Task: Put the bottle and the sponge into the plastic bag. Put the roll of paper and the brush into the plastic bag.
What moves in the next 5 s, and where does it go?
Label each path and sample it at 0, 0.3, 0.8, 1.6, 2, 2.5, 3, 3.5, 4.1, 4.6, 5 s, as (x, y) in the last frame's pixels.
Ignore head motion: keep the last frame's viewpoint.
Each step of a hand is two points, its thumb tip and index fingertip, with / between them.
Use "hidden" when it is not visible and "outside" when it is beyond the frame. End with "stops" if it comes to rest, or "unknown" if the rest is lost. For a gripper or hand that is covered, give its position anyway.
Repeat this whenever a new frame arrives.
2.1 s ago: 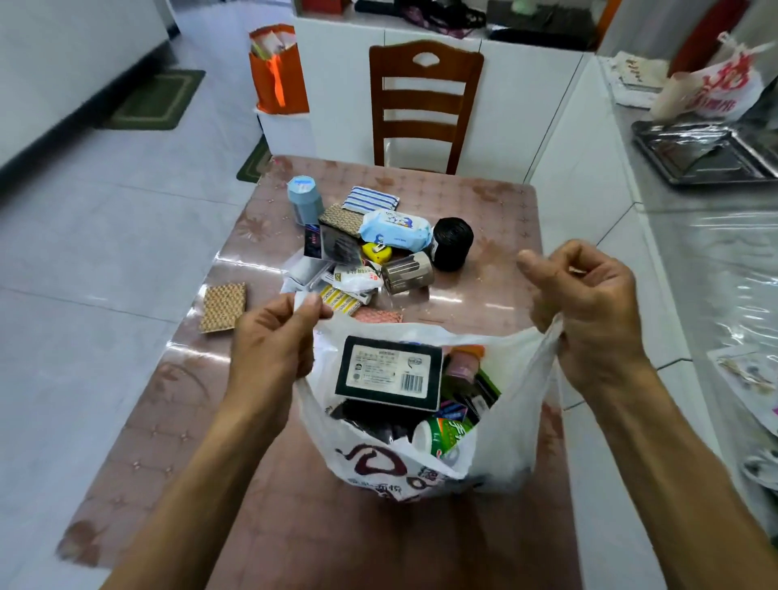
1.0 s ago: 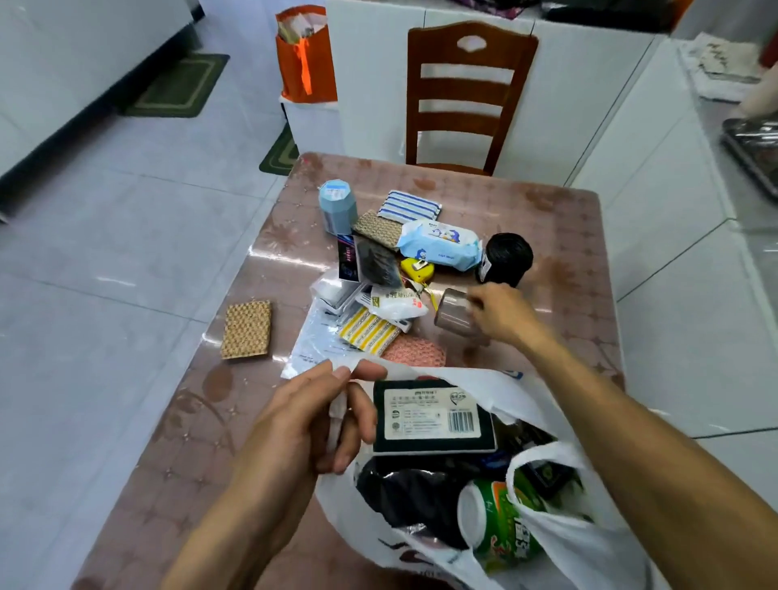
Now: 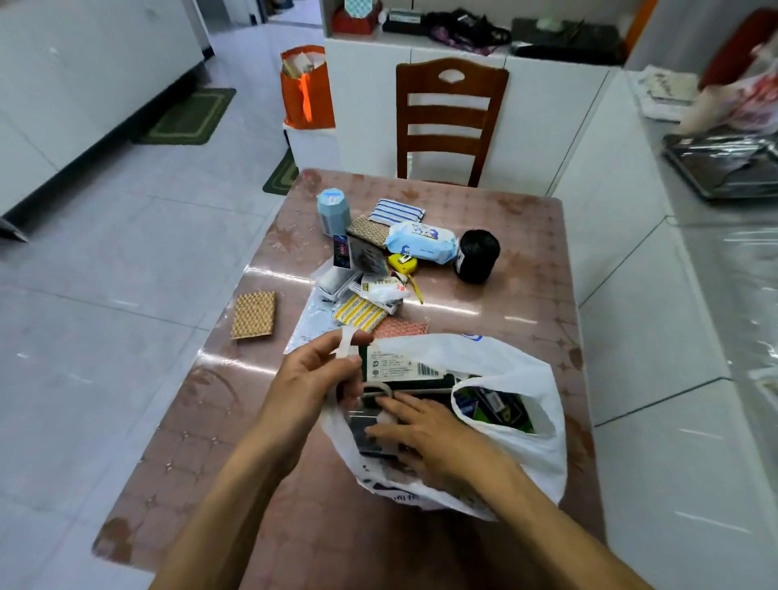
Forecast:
white plastic shopping bag: (450, 420) (450, 424) (438, 426) (438, 426) (438, 426) (438, 426) (437, 411) (440, 429) (440, 429) (440, 429) (456, 421)
yellow striped sponge: (361, 313) (361, 313) (361, 313) (341, 312) (321, 238) (473, 384) (507, 413) (497, 414) stops
pink sponge: (401, 328) (401, 328) (401, 328) (391, 335) (489, 267) (494, 458) stops
tan woven sponge: (254, 315) (254, 315) (254, 315) (254, 315) (254, 315) (254, 315) (254, 315) (254, 315) (255, 310) (386, 250) (415, 392)
left hand: (355, 358)/(374, 342) (349, 338)/(370, 332) (321, 347)/(322, 340) (326, 308)/(325, 312) (302, 254)/(291, 242) (432, 402)/(440, 385) (500, 441)/(499, 415) (327, 339)/(316, 321) (265, 319)/(249, 322) (377, 282)/(375, 253) (336, 345)/(348, 332)
right hand: (399, 452)/(372, 425) (530, 379)/(521, 323) (408, 307)/(404, 298) (409, 321)/(408, 317) (497, 282)/(512, 275) (564, 408)/(588, 366) (584, 340)/(576, 329) (412, 322)/(410, 308) (372, 300)/(368, 299) (383, 261)/(391, 244) (442, 398)/(418, 377)

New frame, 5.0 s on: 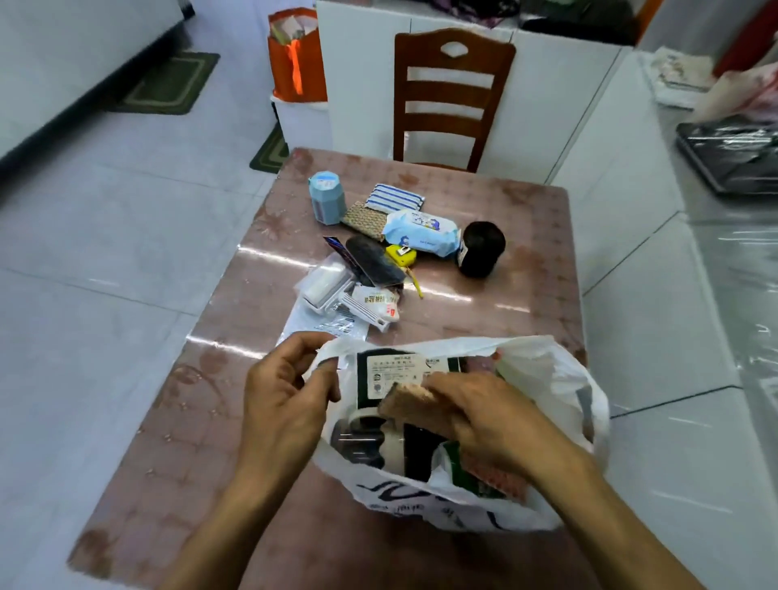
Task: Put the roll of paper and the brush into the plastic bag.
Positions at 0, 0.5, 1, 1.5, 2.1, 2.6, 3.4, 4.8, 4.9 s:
white plastic shopping bag: (459, 432) (451, 435) (451, 435) (451, 435) (459, 426) (455, 427) (447, 433) (430, 426) (430, 426)
tan woven sponge: (419, 409) (407, 420) (391, 434) stops
white lint roller in clear case: (326, 285) (326, 285) (331, 288) (274, 277) (467, 419) (449, 436) stops
left hand: (334, 363)/(349, 350) (343, 309)/(343, 315) (350, 309)/(314, 280) (311, 291)/(277, 275) (497, 442)/(457, 388) (506, 464)/(453, 399) (426, 485)/(397, 410) (327, 374)/(316, 323) (322, 367)/(316, 321)
right hand: (449, 416)/(424, 393) (418, 409)/(415, 385) (444, 348)/(441, 351) (521, 416)/(547, 358) (591, 375)/(593, 357) (602, 385)/(596, 359) (546, 365)/(540, 356) (374, 302)/(368, 250) (368, 316)/(362, 260)

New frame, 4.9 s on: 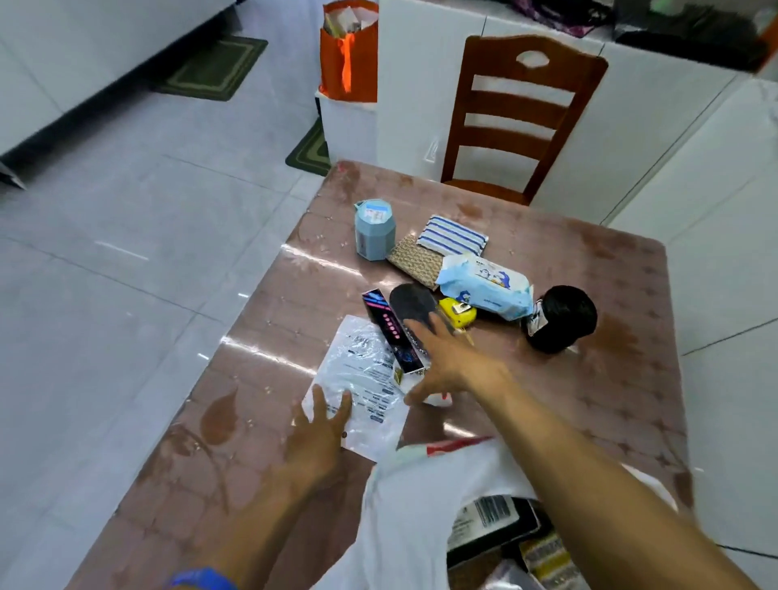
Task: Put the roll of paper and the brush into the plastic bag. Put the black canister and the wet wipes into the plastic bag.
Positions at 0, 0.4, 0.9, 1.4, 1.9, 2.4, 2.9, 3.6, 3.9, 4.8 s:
white plastic shopping bag: (474, 523) (474, 523) (474, 523) (474, 523) (474, 523) (474, 523) (487, 573) outside (509, 584) (547, 589)
packaged black eye mask: (407, 321) (405, 313) (585, 334) outside outside outside (559, 551) stops
small white packet with colorful print: (422, 386) (413, 351) (546, 420) hidden outside hidden hidden hidden hidden hidden
flat white printed pouch: (361, 386) (367, 384) (371, 398) hidden hidden hidden hidden hidden hidden hidden
left hand: (348, 451)/(347, 388) (344, 450)/(347, 390) (365, 439)/(343, 403) outside outside outside outside outside outside (485, 486)/(522, 504)
right hand: (416, 402)/(412, 321) (433, 350)/(429, 328) (571, 408)/(573, 383) outside outside outside/(651, 584) outside outside outside outside

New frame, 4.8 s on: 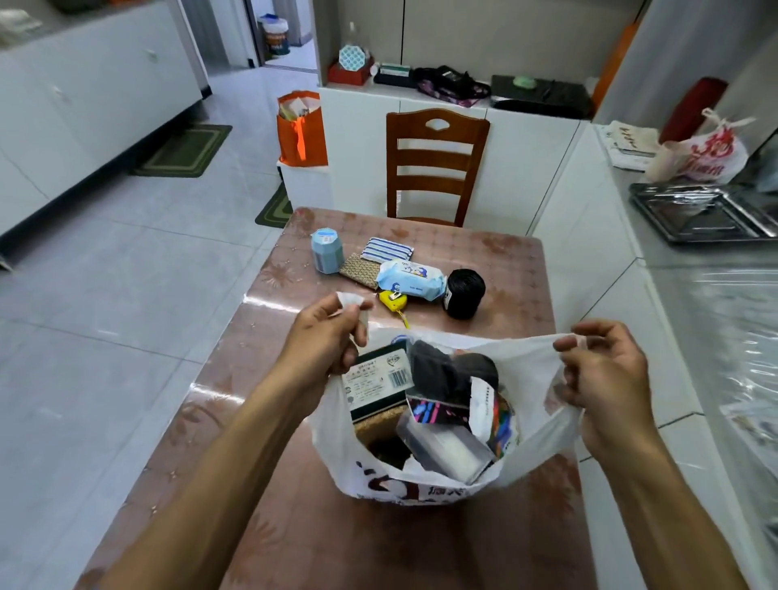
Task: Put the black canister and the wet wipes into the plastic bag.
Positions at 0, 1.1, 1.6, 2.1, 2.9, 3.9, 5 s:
flat white printed pouch: hidden (323, 349) (311, 334) (377, 285) (437, 367) (441, 377) (441, 377)
black cylindrical roll with label: (463, 293) (463, 293) (463, 293) (463, 293) (463, 293) (457, 289) (401, 415)
left hand: (353, 301)/(370, 308) (307, 387)/(283, 377) (277, 351)/(286, 351) (334, 257)/(366, 251) (363, 370)/(372, 356) (346, 364)/(345, 342) (386, 455)/(385, 473)
right hand: (570, 361)/(577, 327) (416, 390)/(398, 390) (435, 388)/(419, 387) (372, 342)/(410, 252) (439, 413)/(414, 367) (453, 305)/(456, 262) (395, 446)/(434, 409)

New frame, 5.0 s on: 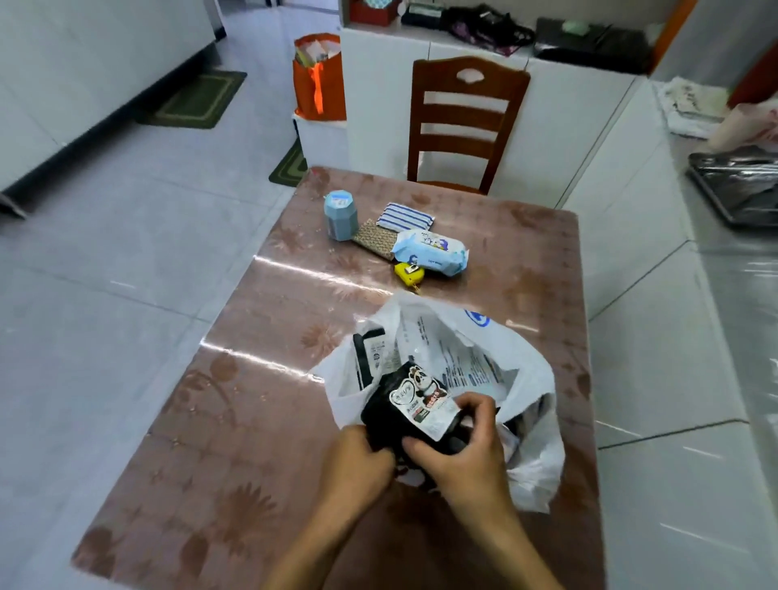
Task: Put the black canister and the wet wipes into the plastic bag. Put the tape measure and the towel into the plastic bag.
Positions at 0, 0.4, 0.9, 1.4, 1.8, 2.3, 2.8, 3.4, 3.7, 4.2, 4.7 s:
white plastic shopping bag: (450, 395) (444, 396) (474, 404) (470, 409) (443, 425) (443, 425) (443, 425) (443, 425) (440, 409) (453, 401) (434, 403)
black cylindrical roll with label: (413, 411) (431, 402) (380, 395) (377, 389) (381, 396) stops
blue wet wipes pack: (430, 252) (430, 252) (430, 252) (430, 252) (430, 252) (422, 247) (419, 263) (525, 292) (428, 374) (476, 340) (485, 347)
left hand: (394, 450)/(392, 469) (377, 395)/(345, 384) (348, 391)/(361, 382) (339, 370)/(364, 373) (316, 296)/(327, 302) (342, 362)/(344, 307) (342, 362)/(344, 304) (341, 322)/(335, 307) (363, 319)/(371, 331) (393, 310)/(403, 306) (336, 302)/(342, 297)
right hand: (406, 448)/(452, 408) (412, 430)/(463, 397) (372, 412)/(368, 383) (365, 401)/(359, 373) (423, 262)/(415, 264) (428, 259)/(431, 236) (419, 274)/(433, 251) (488, 310)/(489, 284) (444, 409)/(443, 353) (490, 377)/(475, 314) (462, 266)/(441, 262)

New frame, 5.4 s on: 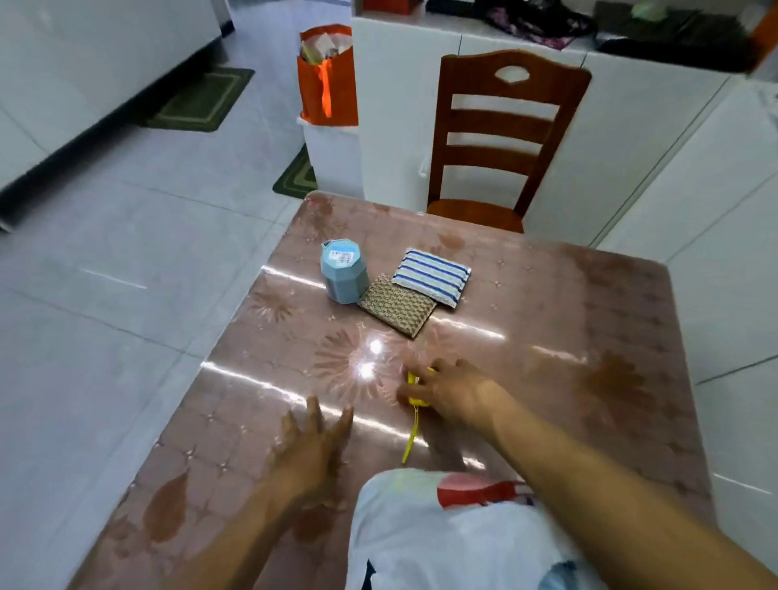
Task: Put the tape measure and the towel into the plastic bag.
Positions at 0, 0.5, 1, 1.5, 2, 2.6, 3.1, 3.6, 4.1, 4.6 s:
white plastic shopping bag: (468, 541) (468, 541) (468, 541) (485, 559) (481, 552) (482, 588) (463, 516) stops
yellow tape measure: (421, 388) (505, 371) outside outside outside outside hidden hidden hidden hidden
blue and white striped cloth pad: (432, 276) (432, 276) (432, 276) (432, 276) (432, 276) (432, 276) (432, 276) (431, 272) (460, 322) (499, 279)
dark gold woven sponge: (396, 305) (396, 305) (396, 305) (396, 305) (396, 305) (396, 305) (396, 305) (386, 299) (406, 334) (406, 334)
left hand: (340, 485)/(349, 400) (338, 499)/(344, 403) outside outside outside outside (333, 445)/(328, 396) (336, 459)/(336, 367) stops
right hand: (425, 400)/(403, 380) (490, 398)/(498, 354) outside outside outside outside (445, 378)/(440, 362) (397, 333)/(412, 263) (447, 310)/(445, 304) (480, 268)/(496, 268)

